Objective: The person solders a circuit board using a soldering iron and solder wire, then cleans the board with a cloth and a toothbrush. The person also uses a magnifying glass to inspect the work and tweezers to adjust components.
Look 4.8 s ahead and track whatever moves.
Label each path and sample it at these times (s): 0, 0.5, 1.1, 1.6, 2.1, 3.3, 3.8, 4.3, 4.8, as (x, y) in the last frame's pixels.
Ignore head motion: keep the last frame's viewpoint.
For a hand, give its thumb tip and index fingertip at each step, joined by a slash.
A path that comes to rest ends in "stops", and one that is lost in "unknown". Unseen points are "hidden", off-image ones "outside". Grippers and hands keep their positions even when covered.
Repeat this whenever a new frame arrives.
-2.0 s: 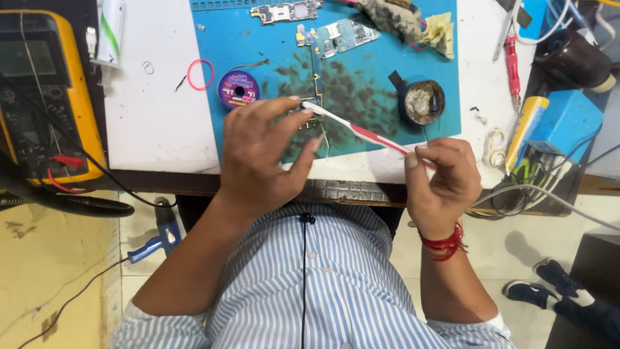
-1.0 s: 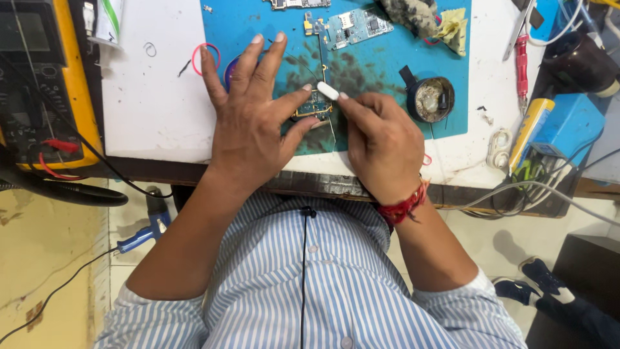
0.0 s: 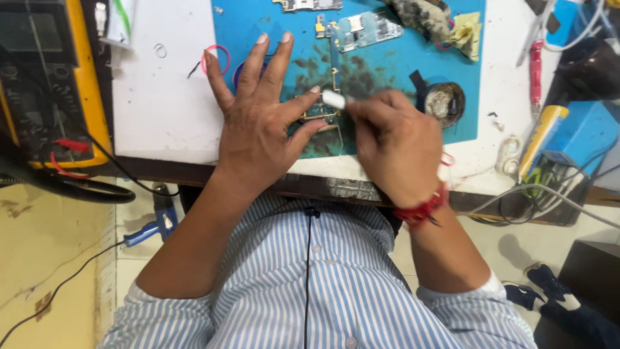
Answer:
white and red toothbrush: (380, 126) (388, 109) (385, 111) (379, 119) (386, 124) (389, 128) (383, 120) (399, 137) (524, 147)
left hand: (324, 128)/(315, 98) (324, 131)/(323, 99) (324, 130)/(324, 108) (322, 130)/(307, 101) (324, 130)/(310, 100) (322, 130)/(311, 98) (323, 131)/(311, 99) (323, 132)/(313, 101) (303, 101)/(289, 79)
right hand: (359, 115)/(350, 103) (382, 106)/(388, 96) (379, 108)/(384, 98) (361, 115)/(358, 105) (360, 116)/(351, 109) (356, 116)/(353, 114) (352, 117)/(352, 114) (371, 133)/(368, 126) (495, 150)/(517, 148)

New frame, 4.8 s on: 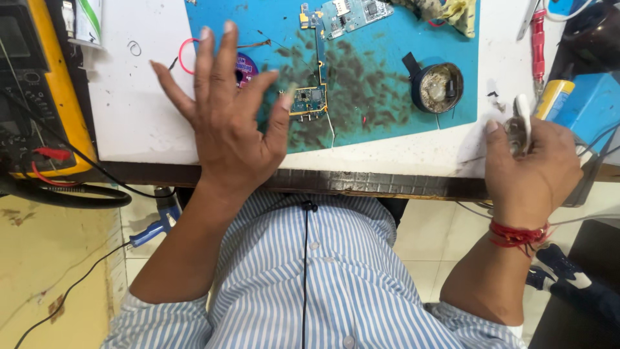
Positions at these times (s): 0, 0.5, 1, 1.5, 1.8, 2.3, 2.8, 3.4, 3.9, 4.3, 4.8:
white and red toothbrush: (526, 131) (520, 130) (517, 135) (474, 149) (381, 151) (385, 121) (371, 114) stops
white folding magnifier loupe: (514, 137) (511, 136) (500, 141) (439, 151) (338, 157) (301, 114) (308, 116) stops
purple desoldering wick spool: (237, 73) (226, 69) (226, 71) (224, 81) stops
left hand: (290, 98)/(274, 77) (278, 94)/(267, 68) (285, 104)/(277, 81) (336, 180)/(321, 132) (341, 183)/(333, 135) (312, 137)/(300, 99) (308, 130)/(301, 99) (307, 129)/(298, 99) (310, 128)/(297, 98) stops
right hand: (496, 135)/(519, 132) (494, 133)/(521, 120) (480, 138)/(516, 117) (434, 156)/(453, 135) (363, 171)/(369, 141) (379, 129)/(371, 107) (370, 116)/(364, 93) (365, 114)/(361, 95) stops

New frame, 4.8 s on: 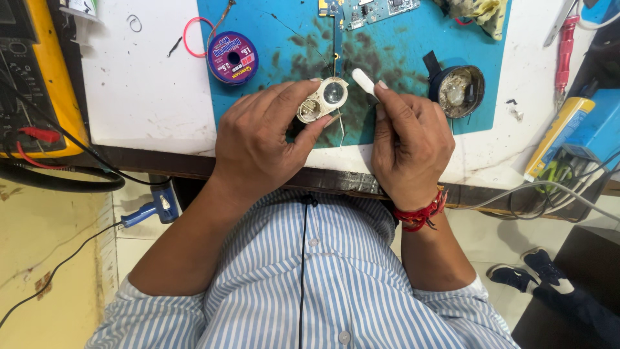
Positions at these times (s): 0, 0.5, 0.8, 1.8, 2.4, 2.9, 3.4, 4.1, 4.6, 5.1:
white and red toothbrush: (388, 106) (388, 106) (389, 105) (388, 105) (390, 108) (383, 116) (382, 117) (382, 121) (375, 112) (394, 97)
white folding magnifier loupe: (322, 101) (323, 102) (324, 103) (322, 106) (293, 78) (229, 27) stops
purple desoldering wick spool: (232, 58) (232, 58) (232, 58) (232, 58) (232, 58) (156, 17) (162, 11) stops
left hand: (327, 118)/(315, 82) (325, 118)/(316, 83) (324, 120)/(317, 86) (323, 119)/(315, 88) (306, 99)/(288, 65) (279, 85)/(248, 33) (321, 114)/(305, 84) stops
right hand: (380, 104)/(379, 87) (381, 104)/(380, 86) (382, 105)/(380, 84) (382, 105)/(379, 83) (380, 106)/(380, 87) (371, 117)/(363, 97) (356, 112)/(342, 85) (354, 115)/(338, 94) (352, 107)/(340, 82) (372, 92)/(373, 78)

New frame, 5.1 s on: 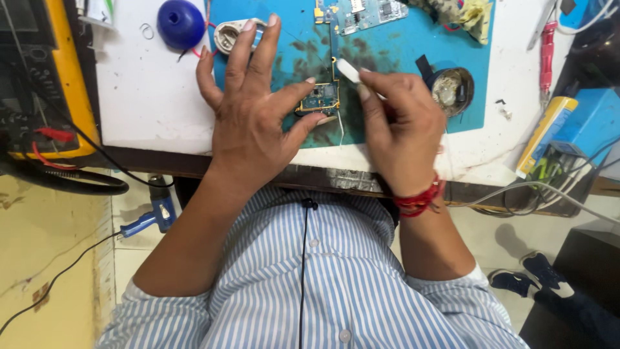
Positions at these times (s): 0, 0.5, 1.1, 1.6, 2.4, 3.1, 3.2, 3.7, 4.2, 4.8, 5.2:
white and red toothbrush: (387, 104) (390, 106) (403, 97) (402, 96) (409, 99) (409, 115) (425, 110) (503, 97) stops
metal tweezers: (542, 22) (542, 22) (542, 22) (542, 22) (542, 22) (542, 22) (542, 22) (542, 22) (574, 46) (425, 115) (397, 113)
right hand: (368, 98)/(368, 85) (356, 105)/(346, 96) (357, 99)/(346, 92) (355, 95)/(350, 89) (361, 94)/(353, 90) (361, 117)/(357, 108) (400, 99)/(396, 91) (543, 54)/(552, 53) outside/(605, 54) (375, 103)/(379, 95) (349, 106)/(357, 92)

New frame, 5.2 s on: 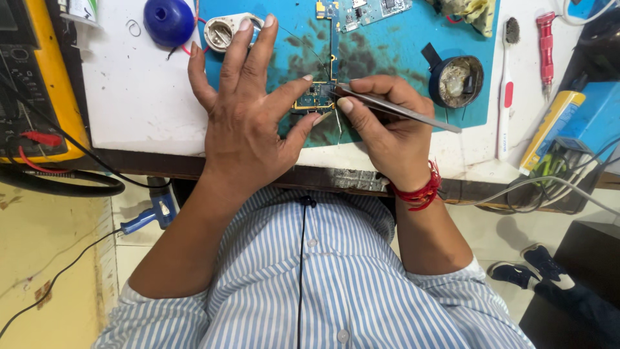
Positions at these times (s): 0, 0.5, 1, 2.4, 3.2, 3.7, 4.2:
L-shaped circuit board with gold edges: (315, 95) (315, 95) (315, 95) (315, 95) (289, 88) (252, 89) (321, 94)
light blue circuit board with SIM slot: (374, 10) (374, 10) (374, 10) (374, 10) (374, 10) (362, 10) (356, 5)
metal tweezers: (397, 110) (391, 113) (392, 112) (392, 110) (414, 98) (359, 89) (437, 99)
left hand: (318, 122)/(304, 90) (317, 122)/(304, 90) (318, 123)/(305, 91) (318, 123)/(305, 92) (309, 109)/(270, 61) (267, 104)/(229, 68) (312, 115)/(319, 76)
right hand: (347, 103)/(355, 88) (341, 102)/(348, 92) (342, 101)/(347, 91) (343, 100)/(349, 92) (391, 74)/(396, 47) (329, 82)/(345, 41) (407, 91)/(437, 59)

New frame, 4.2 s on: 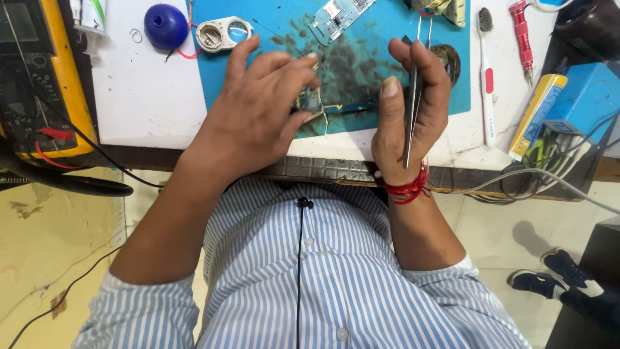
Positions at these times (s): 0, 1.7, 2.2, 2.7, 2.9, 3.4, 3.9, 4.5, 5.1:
purple desoldering wick spool: (166, 26) (171, 64) (186, 79) (283, 242) (240, 90) (282, 105) (296, 106) (302, 106) (301, 108)
L-shaped circuit board with gold edges: (310, 92) hidden hidden (292, 68) (292, 68) (307, 66) (313, 66) stops
metal tweezers: (416, 89) (495, 39) stops
black soldering iron: hidden hidden hidden hidden (387, 54) (382, 103) (363, 135) (359, 136) (357, 136)
left hand: (305, 115)/(308, 77) (201, 68)/(156, 47) (218, 92)/(189, 62) (295, 227)/(276, 210) (270, 110)/(229, 81) (291, 116)/(295, 93) (295, 124)/(314, 101) (299, 129)/(320, 106) (300, 130)/(320, 107)

